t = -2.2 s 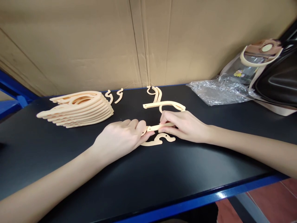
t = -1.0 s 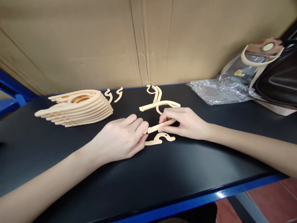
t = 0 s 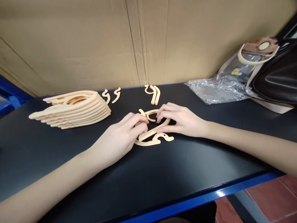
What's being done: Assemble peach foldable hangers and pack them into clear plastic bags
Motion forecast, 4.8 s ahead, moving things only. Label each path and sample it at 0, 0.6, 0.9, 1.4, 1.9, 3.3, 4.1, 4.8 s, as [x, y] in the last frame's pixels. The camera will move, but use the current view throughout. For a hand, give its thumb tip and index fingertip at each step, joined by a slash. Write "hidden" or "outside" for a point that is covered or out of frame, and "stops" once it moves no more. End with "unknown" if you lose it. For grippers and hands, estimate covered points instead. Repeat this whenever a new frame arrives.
peach foldable hanger: [158, 123] [154, 120] [152, 120] [151, 115] [145, 118] [130, 130] [133, 129] [137, 130]
small peach hanger clip: [155, 139] [155, 139] [155, 139] [155, 139] [155, 139] [156, 142] [160, 140] [154, 119]
left hand: [134, 128]/[143, 135] [146, 131]/[139, 134] [140, 133]/[149, 126] [139, 129]/[149, 128] [134, 118]/[137, 114] [127, 123]/[136, 120] [123, 124]/[136, 121] [150, 136]/[143, 136]
right hand: [156, 133]/[159, 125] [157, 130]/[151, 119] [157, 131]/[151, 124] [157, 122]/[153, 110] [159, 134]/[152, 128] [163, 130]/[153, 137] [157, 134]/[166, 133] [167, 126]/[165, 135]

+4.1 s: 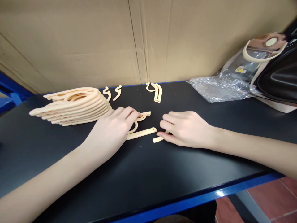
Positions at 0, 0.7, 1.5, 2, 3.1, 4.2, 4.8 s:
peach foldable hanger: [134, 126] [138, 128] [138, 122] [136, 124] stops
small peach hanger clip: [161, 138] [155, 117] [165, 123] [162, 122] [163, 122] [165, 125] [166, 126]
left hand: [124, 121]/[137, 119] [151, 134]/[144, 134] [152, 130]/[145, 132] [155, 136]/[139, 139] [154, 133]/[153, 126] [155, 133]/[156, 127] [155, 134]/[154, 134]
right hand: [158, 132]/[167, 131] [169, 124]/[167, 133] [161, 126]/[164, 128] [160, 126]/[163, 125] [157, 130]/[164, 129] [159, 133]/[167, 131] [158, 132]/[167, 131]

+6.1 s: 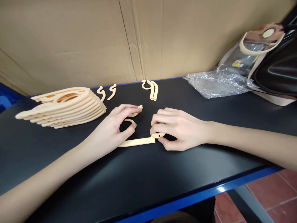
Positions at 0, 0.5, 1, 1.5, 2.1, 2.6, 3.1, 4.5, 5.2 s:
peach foldable hanger: [130, 131] [132, 132] [136, 133] [144, 128] [150, 127] [152, 129] [145, 117] [75, 76] [64, 87]
small peach hanger clip: [158, 134] [148, 126] [144, 126] [151, 118] [152, 115] [146, 120] [139, 112] hidden hidden
left hand: [137, 123]/[142, 112] [135, 121]/[141, 116] [130, 116]/[133, 118] [132, 119]/[143, 119] [136, 122]/[141, 109] [148, 139]/[149, 114] [140, 126]/[145, 102] [76, 92]/[64, 57] unknown
right hand: [159, 139]/[156, 138] [161, 131]/[156, 141] [161, 140]/[149, 139] [163, 119]/[152, 123] [158, 115]/[157, 117] [157, 121]/[154, 123] [155, 116]/[162, 120] [162, 92]/[157, 110] [159, 98]/[157, 114]

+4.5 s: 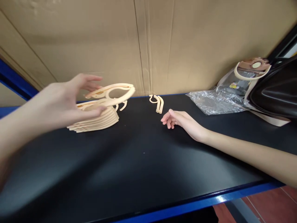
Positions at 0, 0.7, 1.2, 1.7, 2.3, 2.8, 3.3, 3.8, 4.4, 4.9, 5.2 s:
peach foldable hanger: [108, 96] [95, 102] [89, 105] [88, 107] [88, 107] [88, 107] [84, 108] stops
small peach hanger clip: [116, 107] [116, 107] [116, 107] [116, 107] [116, 107] [116, 107] [116, 107] [116, 107] [133, 117] [149, 135] [140, 142]
small peach hanger clip: [124, 105] [124, 105] [124, 105] [124, 105] [124, 105] [124, 105] [124, 105] [123, 105] [139, 115] [155, 133] [144, 141]
curved peach hanger arm: [159, 103] [159, 103] [159, 103] [159, 103] [159, 103] [159, 103] [159, 103] [159, 103] [159, 103] [158, 103] [157, 112]
right hand: [168, 109]/[163, 123] [165, 113]/[163, 126] [164, 115]/[162, 128] [164, 118]/[163, 130] [164, 118]/[163, 131] [163, 119]/[162, 131] [157, 130]/[157, 133] [132, 108]/[119, 106] [157, 124]/[142, 121] [157, 111]/[156, 106] [164, 122]/[160, 119]

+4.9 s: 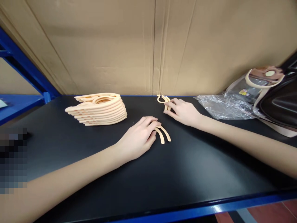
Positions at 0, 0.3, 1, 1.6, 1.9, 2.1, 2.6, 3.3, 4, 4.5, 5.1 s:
small peach hanger clip: [160, 134] [151, 140] [144, 143] [142, 144] [147, 140] stops
small peach hanger clip: [165, 132] [155, 139] [149, 141] [147, 141] [151, 140] stops
peach hanger hook: [160, 99] [160, 99] [160, 99] [149, 98] [156, 109] [165, 120] [167, 132] [175, 104] [185, 96] [178, 112] [173, 120]
curved peach hanger arm: [166, 102] [166, 111] [173, 119] [173, 119] [173, 119] [173, 119] [173, 119] [173, 119] [185, 124] [155, 146] [136, 139]
curved peach hanger arm: [169, 102] [169, 109] [181, 116] stops
left hand: [155, 131]/[160, 127] [157, 128]/[156, 129] [152, 127]/[155, 124] [153, 128]/[154, 122] [147, 118]/[152, 113] [153, 122]/[155, 114] [158, 129]/[158, 128] [157, 114]/[158, 112] [171, 115]/[165, 118] [155, 115]/[160, 117] [155, 121]/[156, 122]
right hand: [166, 111]/[165, 105] [173, 122]/[169, 119] [163, 105]/[163, 105] [154, 99]/[155, 100] [166, 108]/[166, 110] [177, 123]/[173, 125] [170, 145]/[165, 141] [185, 112]/[179, 109] [183, 110]/[182, 105] [181, 111]/[174, 115] [178, 123]/[172, 128]

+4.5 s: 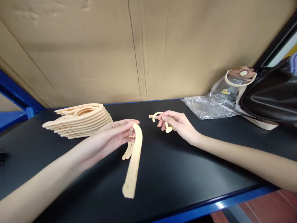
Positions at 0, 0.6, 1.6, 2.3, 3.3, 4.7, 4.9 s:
peach hanger hook: [161, 118] [154, 126] [155, 129] [155, 133] [156, 131] [129, 119] [129, 119]
curved peach hanger arm: [135, 155] [117, 149] [130, 138] [132, 138] [131, 138] [119, 157] [119, 158]
curved peach hanger arm: [163, 120] [163, 120] [163, 120] [163, 120] [163, 120] [158, 134] [156, 134]
left hand: [134, 124]/[140, 125] [135, 129]/[140, 130] [141, 143]/[146, 144] [141, 144]/[153, 137] [142, 143]/[150, 137] [136, 130]/[139, 134] [137, 131]/[138, 134]
right hand: [162, 116]/[157, 121] [159, 129]/[155, 134] [156, 135]/[154, 127] [156, 139]/[156, 138] [155, 138]/[156, 138] [157, 127]/[161, 132] [155, 137]/[164, 138]

